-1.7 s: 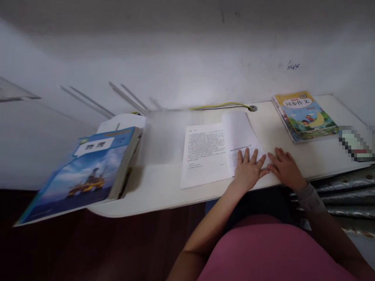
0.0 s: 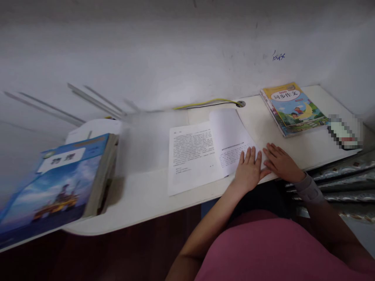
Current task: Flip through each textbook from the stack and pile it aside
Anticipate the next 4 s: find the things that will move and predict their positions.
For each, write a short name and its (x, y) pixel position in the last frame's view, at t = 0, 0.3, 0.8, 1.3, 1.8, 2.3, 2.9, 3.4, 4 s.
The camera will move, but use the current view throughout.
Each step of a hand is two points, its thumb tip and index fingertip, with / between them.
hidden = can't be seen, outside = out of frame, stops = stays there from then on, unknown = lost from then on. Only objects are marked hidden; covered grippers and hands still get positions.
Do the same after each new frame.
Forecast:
left hand: (269, 171)/(260, 152) (270, 172)/(262, 152) (273, 173)/(264, 153) (276, 180)/(267, 158) (277, 182)/(268, 159) (256, 157)/(250, 140) (252, 154)/(246, 137) (254, 153)/(248, 136) (255, 151)/(250, 135)

